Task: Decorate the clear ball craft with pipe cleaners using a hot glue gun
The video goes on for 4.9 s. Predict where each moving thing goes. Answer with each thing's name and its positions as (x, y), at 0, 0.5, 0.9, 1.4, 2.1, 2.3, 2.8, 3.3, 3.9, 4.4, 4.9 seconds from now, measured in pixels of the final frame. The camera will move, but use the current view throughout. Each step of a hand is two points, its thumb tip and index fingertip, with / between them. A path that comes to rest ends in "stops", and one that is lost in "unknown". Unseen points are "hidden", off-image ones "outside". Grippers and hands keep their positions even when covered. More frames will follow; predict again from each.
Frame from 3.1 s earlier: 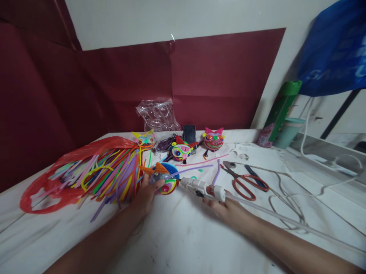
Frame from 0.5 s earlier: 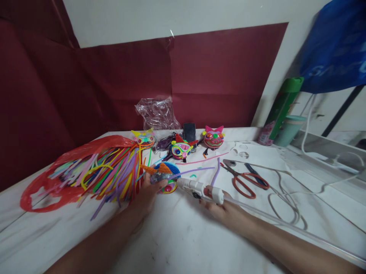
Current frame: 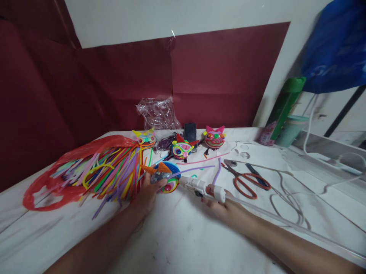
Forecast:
decorated clear ball craft with orange ears: (165, 177) (165, 177) (165, 177) (165, 178) (165, 178) (165, 177) (163, 175) (163, 175) (169, 182) (170, 182) (173, 182)
white hot glue gun: (202, 188) (202, 187) (203, 187) (203, 187) (203, 188) (203, 188) (203, 190) (201, 190) (194, 177) stops
purple pipe cleaner: (187, 170) (187, 170) (187, 171) (187, 172) (187, 170) (187, 169) (186, 163) (186, 162) (185, 181) (183, 185) (185, 185)
left hand: (166, 179)/(158, 166) (165, 178)/(158, 166) (167, 180)/(160, 166) (167, 179)/(160, 165) (166, 180)/(160, 166) (166, 179)/(159, 167) (162, 176)/(157, 168) (159, 175)/(155, 169) (170, 184)/(161, 166) (171, 186)/(163, 169) (171, 184)/(166, 169)
right hand: (207, 200)/(203, 201) (207, 198)/(203, 199) (208, 198)/(203, 199) (207, 198)/(203, 199) (209, 199)/(204, 199) (209, 199)/(205, 200) (208, 198)/(208, 202) (216, 193)/(209, 194) (191, 182)/(189, 183) (187, 185)/(190, 190) (188, 187)/(192, 187)

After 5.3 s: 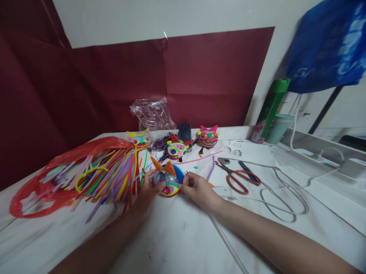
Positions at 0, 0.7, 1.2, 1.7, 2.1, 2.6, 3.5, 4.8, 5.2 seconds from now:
purple pipe cleaner: (178, 185) (192, 209) (195, 215) (187, 202) (186, 204) (181, 173) (174, 172) (180, 180) (182, 174)
left hand: (164, 181)/(158, 170) (168, 183)/(152, 168) (171, 188)/(153, 166) (166, 181)/(152, 168) (169, 186)/(156, 170) (173, 190)/(157, 170) stops
right hand: (180, 187)/(185, 186) (179, 191)/(180, 193) (179, 195)/(182, 199) (181, 186)/(178, 187) (177, 192)/(175, 195) (179, 190)/(181, 193) (179, 190)/(178, 191) (180, 186)/(177, 184) (179, 188)/(179, 191)

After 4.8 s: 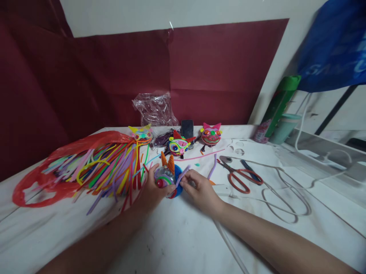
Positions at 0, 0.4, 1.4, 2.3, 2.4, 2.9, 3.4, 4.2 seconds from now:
decorated clear ball craft with orange ears: (168, 179) (168, 179) (168, 177) (172, 170) (174, 170) (174, 175) (171, 176) (171, 175)
purple pipe cleaner: (181, 177) (183, 171) (179, 168) (202, 160) (205, 159) (203, 161) (201, 162) (181, 157)
right hand: (182, 182)/(178, 180) (180, 184)/(180, 187) (182, 182)/(182, 180) (181, 185)/(180, 162) (182, 185)/(181, 161) (184, 191)/(182, 163) (180, 191)/(179, 164) (181, 186)/(181, 165)

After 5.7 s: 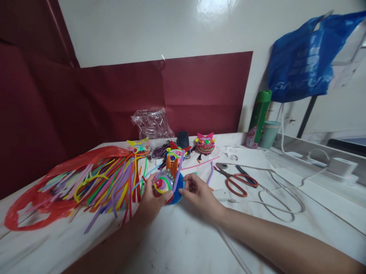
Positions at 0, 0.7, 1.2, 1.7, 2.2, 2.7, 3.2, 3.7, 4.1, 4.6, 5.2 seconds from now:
white hot glue gun: hidden hidden hidden hidden hidden hidden (195, 197) (195, 197) (195, 197) (199, 184) (194, 200)
purple pipe cleaner: (178, 172) (187, 176) (189, 179) (189, 179) (179, 174) (189, 181) (169, 169) (170, 173) (168, 169) (161, 168) (174, 176)
left hand: (170, 190)/(157, 174) (173, 193)/(160, 176) (175, 195)/(163, 177) (175, 197)/(162, 175) (172, 194)/(160, 175) (173, 195)/(160, 174) (166, 187)/(156, 172) (166, 187)/(153, 170) (164, 186)/(154, 170) (162, 185)/(153, 170) (167, 191)/(155, 171)
right hand: (179, 190)/(183, 183) (179, 192)/(183, 193) (179, 191)/(183, 195) (180, 192)/(181, 195) (180, 193)/(179, 193) (180, 193)/(185, 197) (188, 179)/(185, 181) (190, 186)/(186, 188) (216, 205)/(205, 198) (207, 196)/(205, 197) (202, 207)/(202, 210)

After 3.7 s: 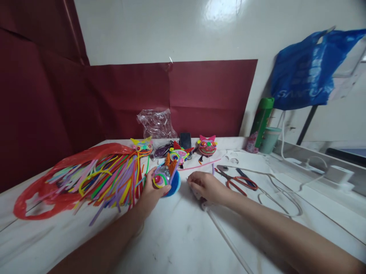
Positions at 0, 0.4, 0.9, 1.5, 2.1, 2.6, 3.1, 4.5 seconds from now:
white hot glue gun: (199, 197) (199, 197) (203, 182) (198, 197) stops
purple pipe cleaner: (174, 171) (171, 167) (164, 167) (177, 175) (180, 176) stops
right hand: (193, 185)/(189, 186) (217, 205)/(206, 197) (209, 195)/(207, 196) (205, 205)/(204, 208) (205, 203)/(205, 208) stops

